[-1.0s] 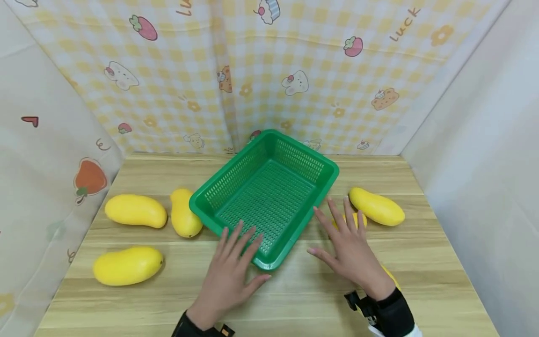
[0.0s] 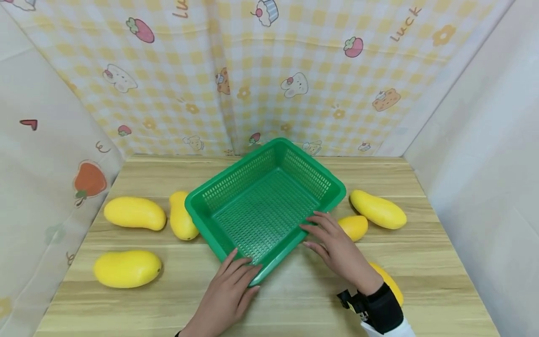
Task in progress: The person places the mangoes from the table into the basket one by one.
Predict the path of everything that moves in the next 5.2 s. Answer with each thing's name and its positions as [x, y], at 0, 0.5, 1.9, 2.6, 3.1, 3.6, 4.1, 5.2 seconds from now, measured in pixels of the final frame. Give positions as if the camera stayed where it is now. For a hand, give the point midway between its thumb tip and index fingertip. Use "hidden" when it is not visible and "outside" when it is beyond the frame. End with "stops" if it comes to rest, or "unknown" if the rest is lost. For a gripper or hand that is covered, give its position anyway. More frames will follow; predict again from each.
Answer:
green plastic basket: [265, 209] [266, 219] [275, 252] [274, 255] stops
yellow mango: [127, 269] [127, 269] [127, 269] [127, 269] [127, 269] [134, 267] [148, 248] [161, 224]
left hand: [260, 278] [247, 291] [217, 315] [201, 301] [111, 266] [119, 261] [138, 251] [143, 228]
right hand: [301, 237] [309, 246] [301, 314] [352, 246] [343, 256] [345, 264] stops

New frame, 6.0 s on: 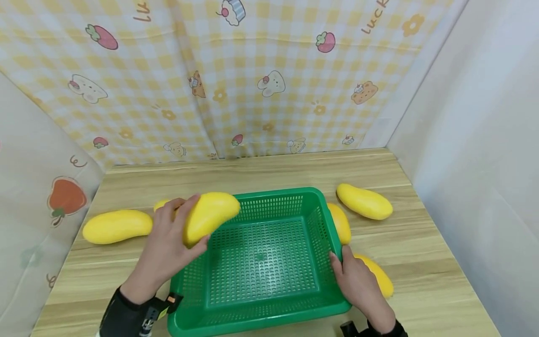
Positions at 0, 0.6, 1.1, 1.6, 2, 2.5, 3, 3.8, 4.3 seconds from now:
yellow mango: [206, 217] [234, 220] [238, 225] [238, 228] [235, 232] stops
left hand: [197, 218] [232, 221] [240, 227] [241, 232] [236, 234] [235, 236] [231, 231] [168, 218] [143, 226]

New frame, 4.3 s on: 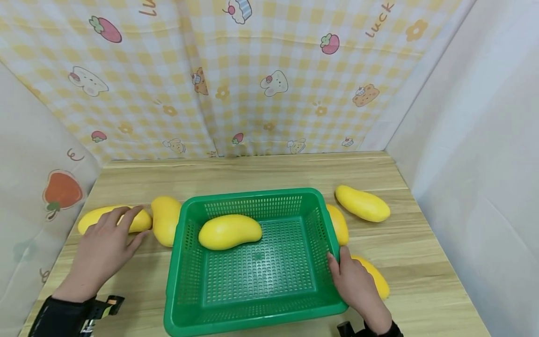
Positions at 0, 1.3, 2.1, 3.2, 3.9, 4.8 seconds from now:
yellow mango: [114, 220] [118, 221] [120, 220] [118, 218] [118, 198] [169, 186]
left hand: [142, 222] [113, 220] [118, 218] [114, 221] [111, 199] [162, 188]

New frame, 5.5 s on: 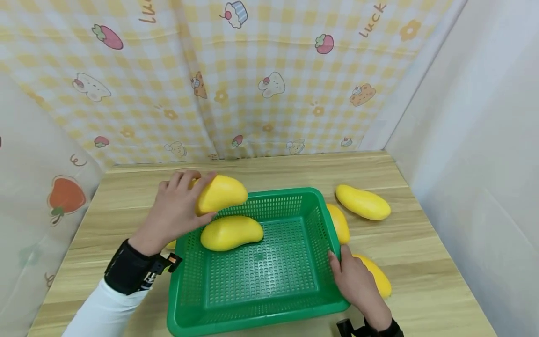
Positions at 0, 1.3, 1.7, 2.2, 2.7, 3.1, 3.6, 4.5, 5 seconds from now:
yellow mango: [216, 195] [273, 212] [282, 219] [287, 223] [287, 228] [285, 228] [285, 230] [283, 232] [282, 235]
left hand: [209, 196] [272, 214] [281, 220] [286, 226] [287, 228] [288, 227] [288, 230] [289, 228] [263, 202]

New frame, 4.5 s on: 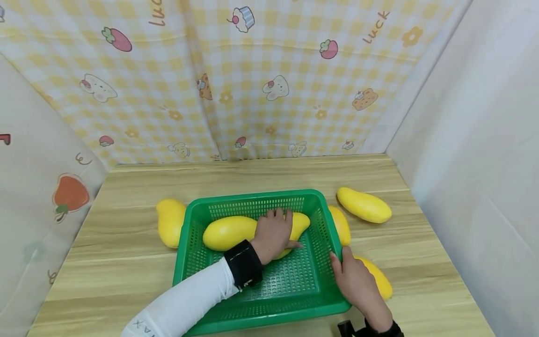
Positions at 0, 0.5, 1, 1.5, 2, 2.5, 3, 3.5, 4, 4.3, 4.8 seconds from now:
left hand: [291, 229] [266, 203] [229, 190] [185, 186] [154, 192] [153, 208] [166, 211] [168, 220] [168, 225] [166, 224] [164, 225]

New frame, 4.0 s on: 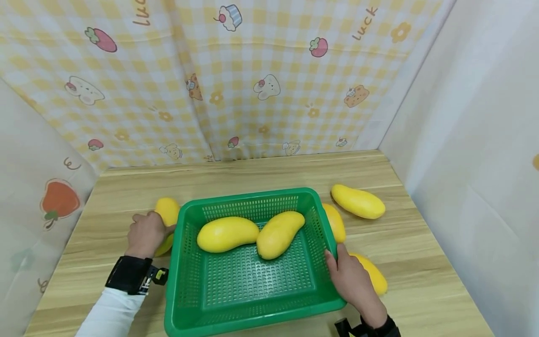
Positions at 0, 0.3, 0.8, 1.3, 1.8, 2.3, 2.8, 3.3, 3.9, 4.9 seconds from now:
yellow mango: [165, 225] [165, 224] [164, 223] [159, 199] [177, 196] [210, 216] [225, 230] [231, 251] [235, 260] [240, 265]
left hand: [161, 228] [158, 227] [156, 228] [149, 210] [167, 204] [199, 220] [215, 236] [222, 256] [227, 266] [232, 274]

